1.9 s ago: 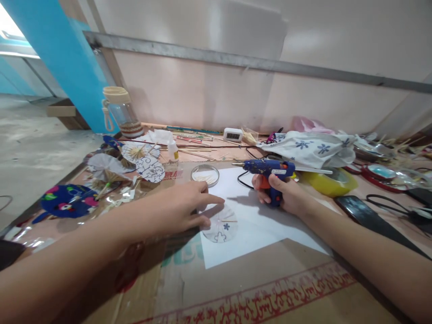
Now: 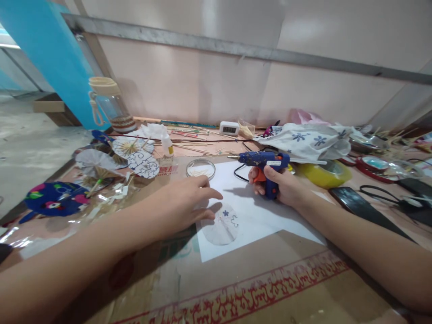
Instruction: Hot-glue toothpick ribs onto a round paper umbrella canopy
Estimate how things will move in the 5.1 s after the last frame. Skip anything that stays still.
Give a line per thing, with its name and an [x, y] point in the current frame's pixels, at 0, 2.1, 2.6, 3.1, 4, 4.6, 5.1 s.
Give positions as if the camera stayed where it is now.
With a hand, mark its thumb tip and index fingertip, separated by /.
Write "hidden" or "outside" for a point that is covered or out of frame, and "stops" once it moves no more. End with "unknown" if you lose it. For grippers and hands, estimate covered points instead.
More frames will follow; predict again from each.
blue hot glue gun: [266, 164] hidden [258, 206] stops
left hand: [213, 217]/[217, 202] [207, 230]/[220, 207] [208, 230]/[220, 208] [209, 230]/[221, 208] [211, 233]/[222, 211] stops

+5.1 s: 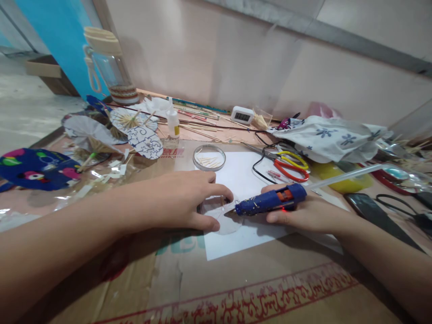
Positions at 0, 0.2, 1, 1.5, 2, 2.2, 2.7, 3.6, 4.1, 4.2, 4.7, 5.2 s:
right hand: [260, 219]/[251, 211] [259, 219]/[254, 212] [261, 222]/[255, 215] [263, 225]/[266, 219] [266, 228]/[269, 220] [267, 231]/[269, 223] [267, 233]/[269, 224] [268, 228]/[262, 218] [266, 228]/[266, 220] [267, 229]/[267, 220] [269, 231]/[262, 220] [267, 229]/[260, 217]

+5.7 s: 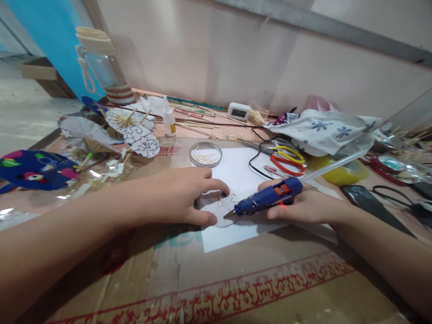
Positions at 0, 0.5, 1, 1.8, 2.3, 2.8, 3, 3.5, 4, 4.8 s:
blue hot glue gun: [269, 196] [268, 196] [268, 198] [266, 193] [282, 183] [266, 156] [261, 148] [263, 149] stops
left hand: [215, 220]/[226, 197] [214, 219]/[227, 196] [215, 220]/[227, 197] [213, 219]/[226, 197] [212, 222]/[225, 198] [210, 222]/[224, 195] [212, 222]/[225, 195] [209, 221]/[225, 195] [210, 223]/[225, 195] [212, 221]/[213, 199]
right hand: [261, 215]/[251, 206] [258, 216]/[252, 207] [260, 219]/[257, 211] [255, 213]/[246, 202] [277, 191]/[270, 185] unknown

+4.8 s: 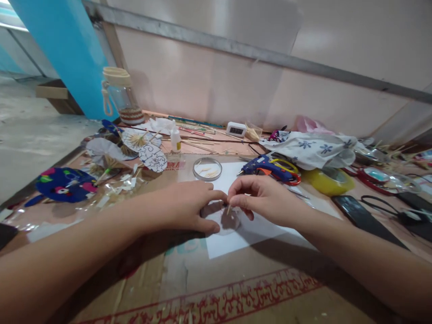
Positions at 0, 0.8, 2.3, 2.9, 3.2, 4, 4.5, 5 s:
short wooden toothpick: [229, 208] [232, 203] [235, 205] [236, 194] [239, 197] [232, 189] [229, 191] [227, 175]
left hand: [216, 229]/[217, 210] [218, 228]/[222, 210] [218, 229]/[212, 215] [230, 193]/[227, 202] [234, 198]/[230, 205] [227, 192]/[222, 201] [226, 191]/[223, 198] [227, 178]/[218, 190]
right hand: [226, 202]/[231, 204] [230, 200]/[233, 198] [233, 193]/[234, 199] [239, 180]/[239, 190] [243, 181]/[242, 190] [233, 186]/[236, 189] [232, 189]/[230, 195] [245, 173]/[239, 173]

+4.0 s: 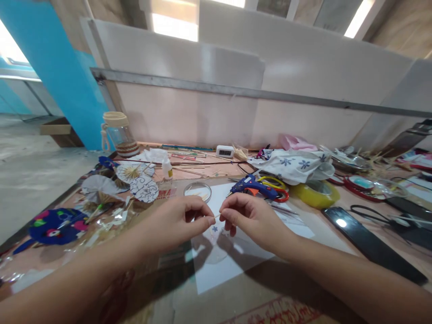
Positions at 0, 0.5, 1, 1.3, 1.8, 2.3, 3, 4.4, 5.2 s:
short wooden toothpick: [217, 217] [216, 218] [213, 203] [219, 212] [217, 217] [202, 195] [191, 181] [197, 185] hidden
thin bamboo stick: hidden hidden hidden hidden hidden hidden hidden [211, 185] [221, 180]
left hand: [213, 221]/[210, 229] [213, 219]/[212, 225] [211, 207]/[206, 218] [218, 214]/[211, 225] [214, 221]/[214, 223] [206, 196]/[202, 197] [199, 185]/[193, 185] [193, 185]/[191, 188] [199, 195]/[193, 191]
right hand: [217, 214]/[221, 217] [218, 216]/[218, 223] [227, 201]/[222, 201] [222, 210]/[222, 217] [220, 215]/[218, 223] [228, 168]/[227, 167] [214, 174]/[214, 169] [211, 191]/[216, 194] [221, 184]/[226, 185]

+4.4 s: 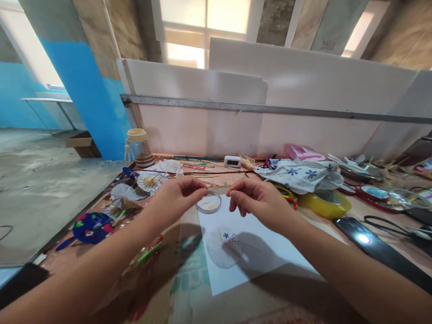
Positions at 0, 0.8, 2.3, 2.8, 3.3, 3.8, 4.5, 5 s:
blue hot glue gun: [256, 190] [256, 190] [256, 190] [256, 190] [256, 190] [261, 191] [225, 171] [211, 179]
thin bamboo stick: [224, 192] [233, 188] [223, 196] [224, 196] [221, 212] [215, 197] [208, 186] [205, 183]
left hand: [207, 192]/[205, 195] [210, 202]/[204, 198] [228, 198]/[223, 196] [223, 198]/[223, 194] [213, 216]/[214, 223] [207, 198]/[209, 202] [199, 188]/[199, 192] [198, 186]/[197, 189]
right hand: [225, 197]/[229, 200] [234, 191]/[237, 192] [215, 206]/[219, 213] [219, 202]/[221, 212] [222, 218]/[226, 226] [272, 191]/[265, 184] [229, 178]/[226, 170] [216, 182]/[212, 174]

